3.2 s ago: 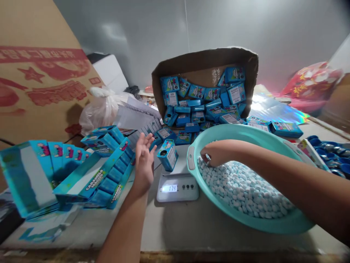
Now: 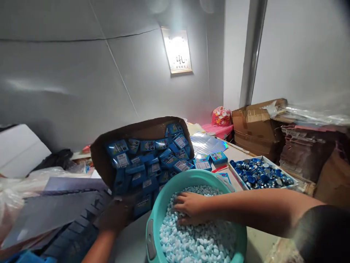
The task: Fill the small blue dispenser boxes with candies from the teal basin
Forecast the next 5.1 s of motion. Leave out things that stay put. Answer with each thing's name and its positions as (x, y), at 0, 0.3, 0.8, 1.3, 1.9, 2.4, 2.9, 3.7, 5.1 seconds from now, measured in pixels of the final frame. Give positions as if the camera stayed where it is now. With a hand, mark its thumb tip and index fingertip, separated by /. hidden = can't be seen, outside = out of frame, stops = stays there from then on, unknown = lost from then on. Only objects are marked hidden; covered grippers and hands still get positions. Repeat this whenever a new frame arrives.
small blue dispenser box: (137, 215) (146, 213) (162, 211) (167, 202) (174, 202) (174, 202) (174, 206) (186, 211) (186, 210)
handful of blue and white candies: hidden hidden hidden hidden hidden (189, 209) (190, 197) (190, 182) (182, 196)

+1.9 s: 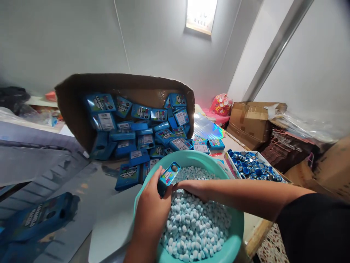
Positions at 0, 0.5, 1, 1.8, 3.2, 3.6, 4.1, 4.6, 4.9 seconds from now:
small blue dispenser box: (168, 178) (170, 178) (169, 182) (183, 189) (183, 189) (182, 189) (181, 190) (175, 188) (172, 190)
handful of blue and white candies: hidden (184, 187) (191, 176) (193, 162) (186, 175) (184, 177) (182, 172) (178, 169) hidden
left hand: (172, 185)/(163, 168) (172, 186)/(164, 171) (171, 189)/(166, 175) (178, 199)/(182, 180) (180, 197)/(182, 179) (180, 197)/(181, 177) (182, 194)/(181, 177) (178, 191)/(176, 176) (178, 189)/(172, 176)
right hand: (170, 192)/(167, 202) (177, 175)/(169, 188) (187, 160)/(185, 166) (194, 147)/(192, 152) (192, 155)/(190, 165) (193, 156)/(192, 168) (194, 155)/(189, 168) (191, 159)/(183, 170) (190, 164)/(179, 176)

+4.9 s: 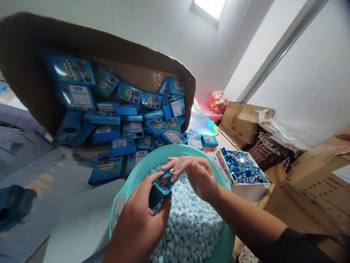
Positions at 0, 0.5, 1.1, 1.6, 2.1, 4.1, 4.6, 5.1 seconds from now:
small blue dispenser box: (162, 189) (164, 187) (158, 184) (156, 183) (146, 179) hidden hidden (147, 174)
left hand: (170, 190)/(164, 173) (169, 191)/(161, 175) (164, 188)/(156, 173) (163, 186)/(153, 172) (158, 180)/(142, 170) unknown
right hand: (191, 164)/(175, 177) (194, 174)/(177, 140) (171, 165)/(169, 168) (170, 167)/(167, 165) (157, 199)/(165, 178) unknown

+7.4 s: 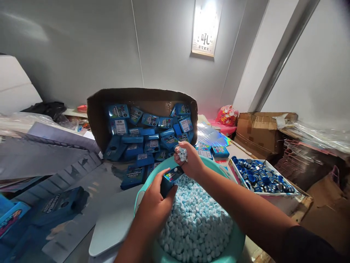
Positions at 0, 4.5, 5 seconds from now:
handful of blue and white candies: (182, 154) (179, 165) (178, 163)
right hand: (179, 143)/(182, 147) (167, 149)/(170, 155) (168, 147)/(170, 159)

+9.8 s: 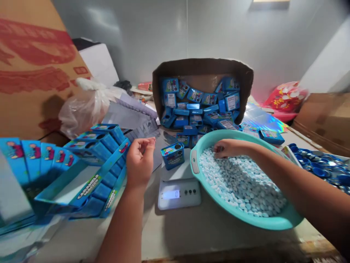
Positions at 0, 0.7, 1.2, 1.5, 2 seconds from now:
left hand: (154, 140)/(151, 144) (157, 144)/(150, 136) stops
right hand: (217, 156)/(216, 158) (221, 159)/(220, 160) (227, 161)/(225, 163) (221, 147)/(219, 149) (179, 148)/(174, 143)

